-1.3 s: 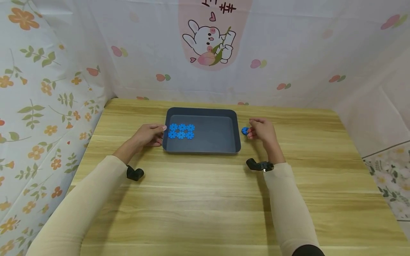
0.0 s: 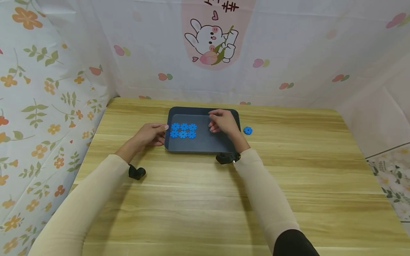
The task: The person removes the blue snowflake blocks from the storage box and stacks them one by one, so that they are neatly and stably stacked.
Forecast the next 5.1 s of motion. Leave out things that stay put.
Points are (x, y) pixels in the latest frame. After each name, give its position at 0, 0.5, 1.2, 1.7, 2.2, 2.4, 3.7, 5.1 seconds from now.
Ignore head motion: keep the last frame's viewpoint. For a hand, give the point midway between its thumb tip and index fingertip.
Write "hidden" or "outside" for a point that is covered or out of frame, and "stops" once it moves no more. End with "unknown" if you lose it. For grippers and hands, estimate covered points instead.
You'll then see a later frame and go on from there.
blue snowflake block: (193, 127) (193, 127) (193, 127) (193, 127) (195, 127) (196, 127) (221, 124) (249, 126)
right hand: (211, 114) (200, 121) (195, 125) (194, 126) (196, 128) (197, 128) (223, 120) (252, 123)

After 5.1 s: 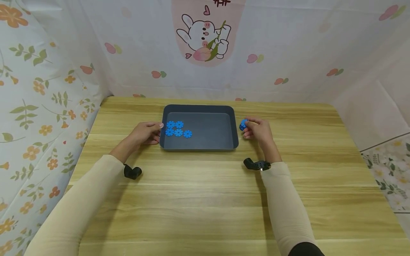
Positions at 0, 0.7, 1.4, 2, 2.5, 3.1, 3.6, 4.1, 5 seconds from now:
blue snowflake block: (188, 134) (188, 134) (188, 134) (188, 134) (188, 134) (188, 134) (188, 134) (188, 134) (195, 126)
right hand: (248, 120) (247, 122) (249, 121) (235, 112) (219, 114) (202, 121) (192, 128) (188, 132) (196, 126)

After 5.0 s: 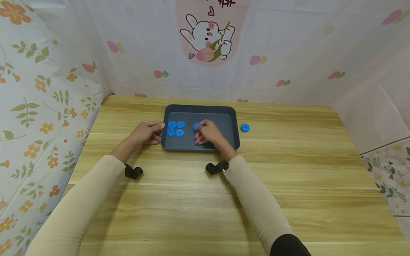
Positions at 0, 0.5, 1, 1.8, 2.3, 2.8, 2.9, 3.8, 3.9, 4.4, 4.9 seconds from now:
blue snowflake block: (197, 127) (209, 119) (228, 114) (247, 119) (246, 125) stops
right hand: (198, 126) (210, 117) (229, 111) (250, 115) (250, 121) (249, 123) (249, 123) (250, 119) (249, 117) (236, 110) (218, 112)

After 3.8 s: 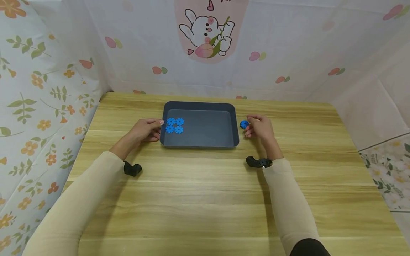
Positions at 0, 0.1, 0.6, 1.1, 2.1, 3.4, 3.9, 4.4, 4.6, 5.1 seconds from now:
blue snowflake block: (179, 129) (179, 129) (179, 129) (179, 129) (179, 129) (179, 131) (182, 129) (199, 124) (206, 120) (228, 114)
right hand: (250, 116) (249, 114) (236, 107) (217, 109) (186, 121) (181, 131) (185, 130) (198, 121) (206, 117) (229, 111)

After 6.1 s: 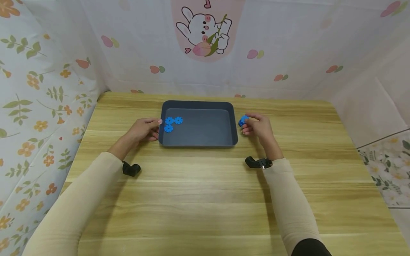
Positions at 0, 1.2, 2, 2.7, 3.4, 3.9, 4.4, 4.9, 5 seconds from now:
right hand: (248, 116) (248, 110) (218, 103) (195, 110) (184, 116) (179, 118) (179, 120) (183, 120) (183, 119)

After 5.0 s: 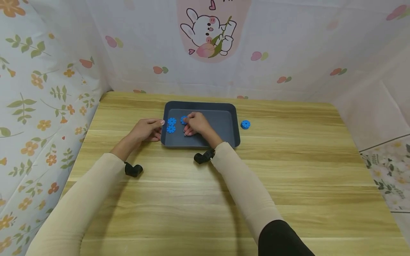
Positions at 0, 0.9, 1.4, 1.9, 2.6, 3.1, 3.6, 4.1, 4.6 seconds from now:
blue snowflake block: (184, 120) (203, 115) (220, 116) (234, 117) (247, 120) (246, 122) stops
right hand: (186, 120) (203, 112) (220, 114) (235, 114) (250, 118) (249, 119) (250, 119) (254, 109) (237, 102)

